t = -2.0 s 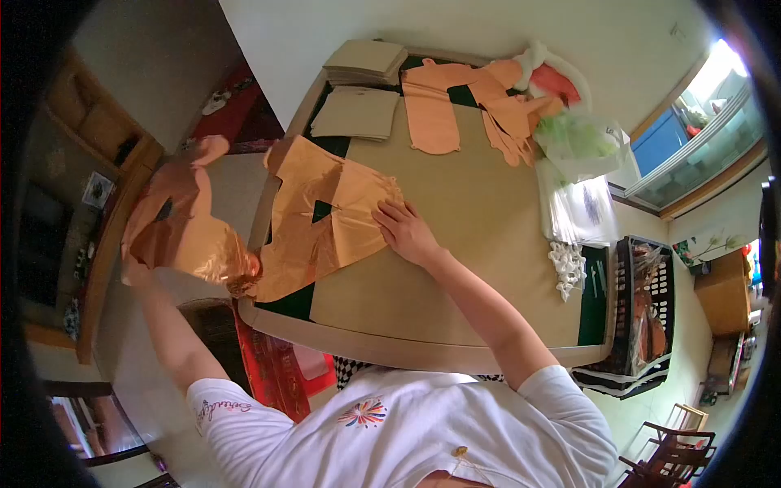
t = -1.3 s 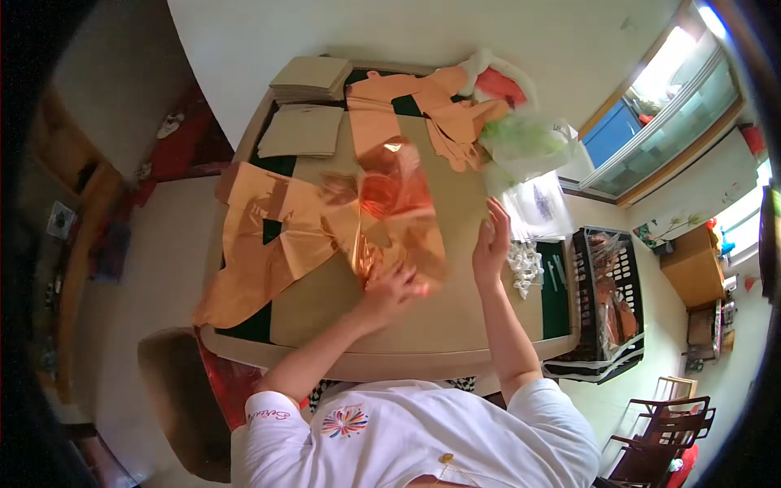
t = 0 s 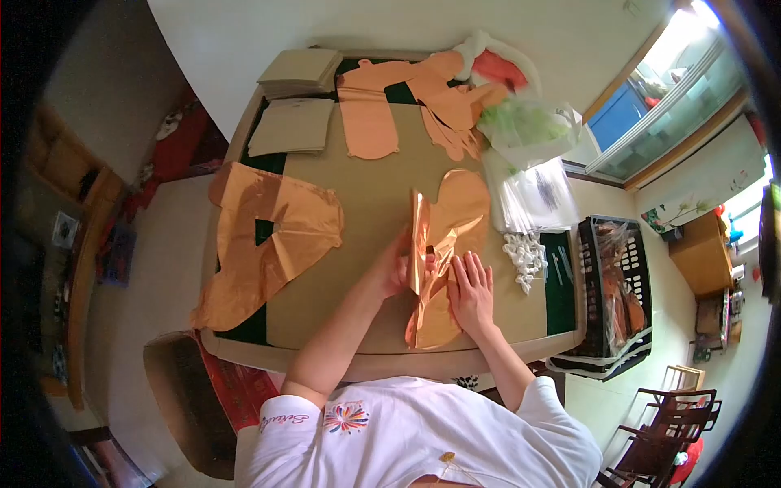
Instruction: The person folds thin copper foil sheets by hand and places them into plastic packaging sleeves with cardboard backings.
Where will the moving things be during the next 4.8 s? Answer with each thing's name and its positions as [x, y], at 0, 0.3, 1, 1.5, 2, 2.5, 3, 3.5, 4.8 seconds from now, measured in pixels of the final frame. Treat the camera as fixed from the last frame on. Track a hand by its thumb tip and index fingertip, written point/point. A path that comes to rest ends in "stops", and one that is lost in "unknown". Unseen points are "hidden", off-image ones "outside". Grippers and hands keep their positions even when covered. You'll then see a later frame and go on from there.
copper foil number-shaped balloon: [439, 262] [435, 263] [432, 268] [427, 263] [474, 207] stops
wide copper foil balloon sheet: [454, 120] [454, 120] [454, 120] [454, 120] [448, 113] [471, 100] [433, 220] [410, 237] [409, 256]
left hand: [403, 230]/[421, 238] [401, 233]/[403, 222] [386, 263]/[381, 231] [404, 218]/[401, 193] [446, 153]/[429, 131] [410, 108]/[401, 91] [411, 310]/[407, 302] [401, 308]/[398, 312] [379, 285]/[372, 253]
right hand: [453, 283]/[458, 259] [452, 282]/[455, 259] [455, 208]/[465, 187] [459, 147]/[463, 139] [452, 114]/[457, 113] [505, 67]/[498, 53] [421, 111]/[413, 105] [433, 192]/[432, 175] [416, 243]/[412, 219]

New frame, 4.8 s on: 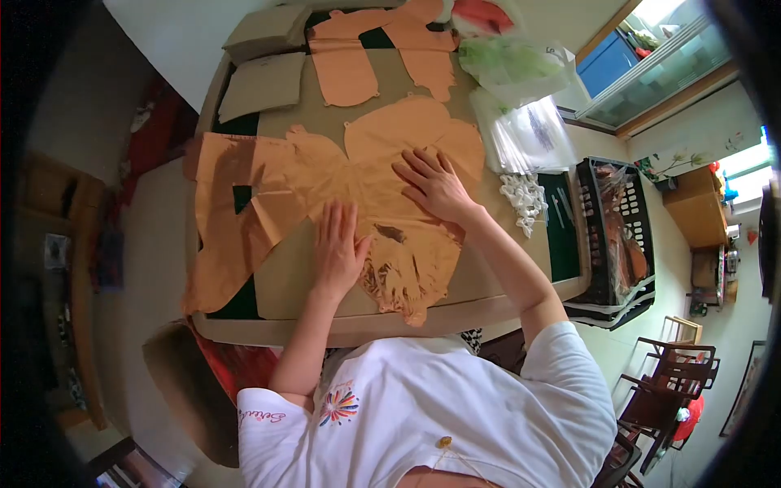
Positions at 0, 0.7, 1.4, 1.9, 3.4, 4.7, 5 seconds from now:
long copper foil balloon sheet: [343, 67] [343, 67] [342, 59] [342, 57] [340, 56] outside outside
left hand: [370, 239]/[359, 204] [399, 258]/[402, 227] [346, 109]/[347, 103] [348, 103]/[346, 102] [341, 81]/[339, 85] [352, 63]/[347, 36] [354, 34]/[354, 20]
right hand: [406, 190]/[399, 164] [408, 188]/[402, 163] [365, 107]/[356, 94] [363, 95]/[356, 93] [355, 79]/[359, 78] outside [605, 7]/outside

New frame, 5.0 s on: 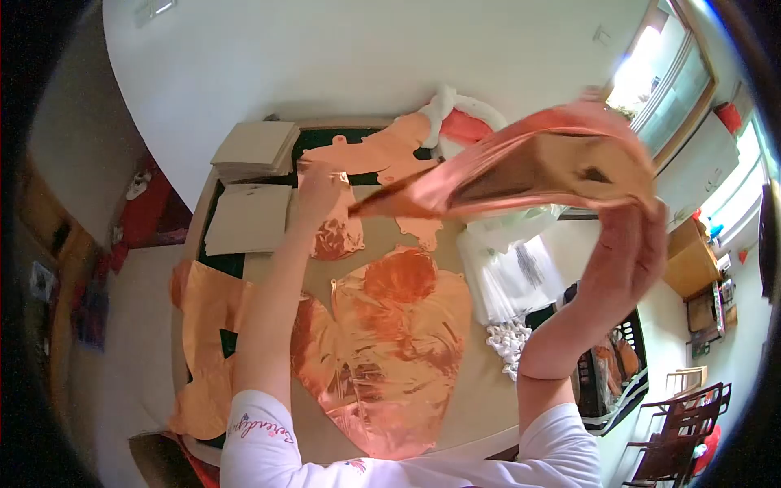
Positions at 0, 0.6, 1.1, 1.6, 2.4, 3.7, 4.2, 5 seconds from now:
long copper foil balloon sheet: [525, 165] [532, 364] [431, 478] outside outside [382, 358] [384, 368] [391, 379]
left hand: [341, 176]/[340, 158] [462, 352]/[445, 352] outside/[327, 473] outside/[376, 467] outside/[360, 467] [384, 444]/[390, 435] [381, 432]/[383, 428] [385, 437]/[388, 435]
right hand: [623, 205]/[627, 188] [671, 326]/[670, 310] [670, 398]/[676, 373] [622, 440]/[628, 423] [607, 458]/[611, 440] [420, 288]/[400, 270] [433, 362]/[429, 342] [433, 369]/[426, 352]

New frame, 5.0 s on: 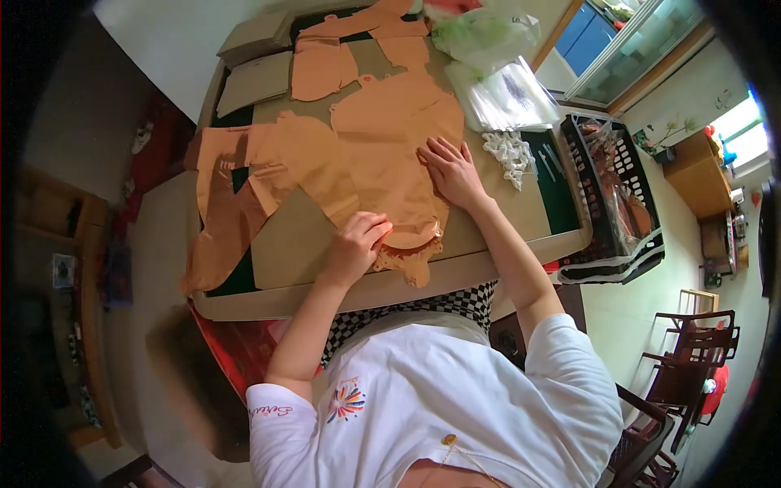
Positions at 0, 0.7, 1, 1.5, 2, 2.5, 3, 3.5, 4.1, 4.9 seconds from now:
wide copper foil balloon sheet: [433, 122] [433, 122] [433, 122] [433, 122] [433, 122] [433, 122] [433, 122] [422, 171] stops
left hand: [387, 233]/[389, 226] [386, 235]/[389, 227] [382, 237]/[387, 228] [361, 234]/[377, 218] [402, 170]/[399, 144] [404, 181]/[400, 155] [407, 181]/[401, 153] [407, 182]/[401, 153] [406, 184]/[400, 156] [406, 182]/[392, 152]
right hand: [431, 166]/[422, 150] [430, 167]/[423, 151] [430, 167]/[424, 152] [429, 169]/[424, 153] [431, 169]/[424, 153] [432, 167]/[425, 154] [433, 168]/[426, 154] [439, 150]/[451, 145] [443, 151]/[445, 137] [436, 144]/[432, 130]

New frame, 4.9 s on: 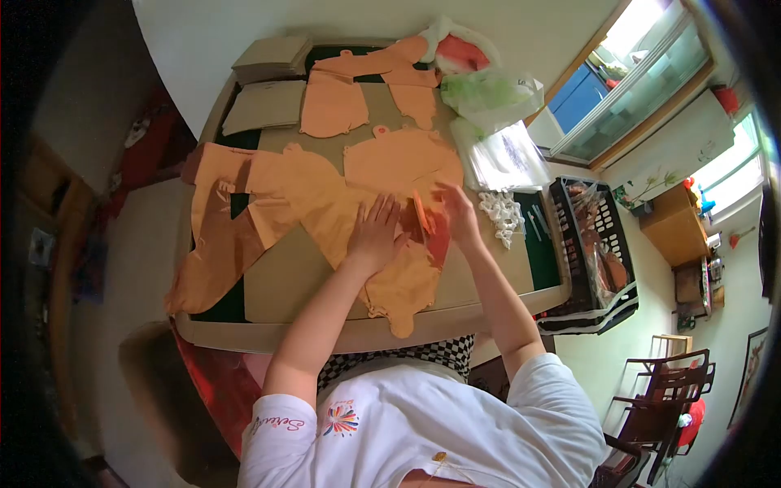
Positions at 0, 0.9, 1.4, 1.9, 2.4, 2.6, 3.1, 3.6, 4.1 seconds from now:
wide copper foil balloon sheet: [412, 220] [403, 220] [405, 212] [406, 207] [404, 213] [398, 211] [402, 215] [400, 214] [385, 220]
left hand: [405, 233]/[395, 203] [399, 210]/[397, 189] stops
right hand: [439, 201]/[436, 186] [415, 227]/[408, 206] [426, 145]/[436, 138] [426, 136]/[435, 128] [424, 152]/[438, 139] [418, 146]/[427, 143] [416, 156]/[428, 152] [409, 162]/[423, 160] [397, 165]/[400, 153]

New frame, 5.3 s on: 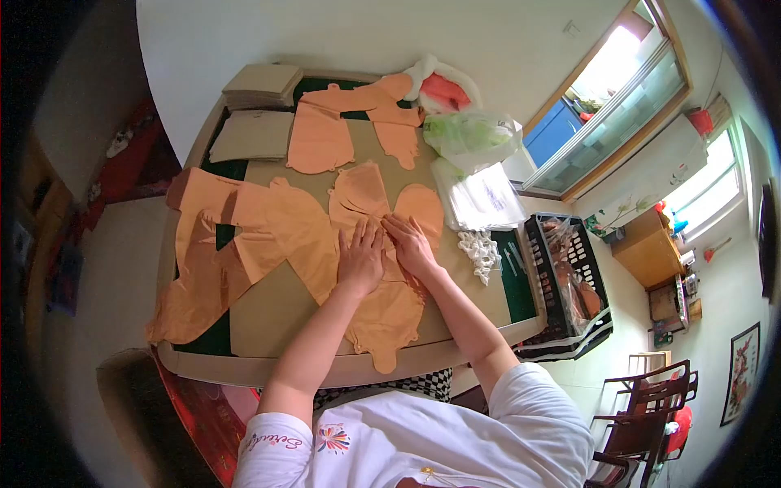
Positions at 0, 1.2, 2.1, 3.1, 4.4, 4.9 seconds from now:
copper foil number-shaped balloon: [419, 220] [419, 220] [419, 220] [414, 240] [402, 233] [395, 244]
left hand: [382, 251]/[378, 228] [390, 226]/[395, 205] [383, 221]/[380, 200] [384, 234]/[378, 210] [379, 231]/[374, 206] [387, 264]/[381, 252]
right hand: [395, 238]/[384, 220] [392, 242]/[386, 225] [393, 238]/[387, 221] [429, 221]/[432, 207] [393, 250]/[388, 229] [392, 251]/[385, 240]

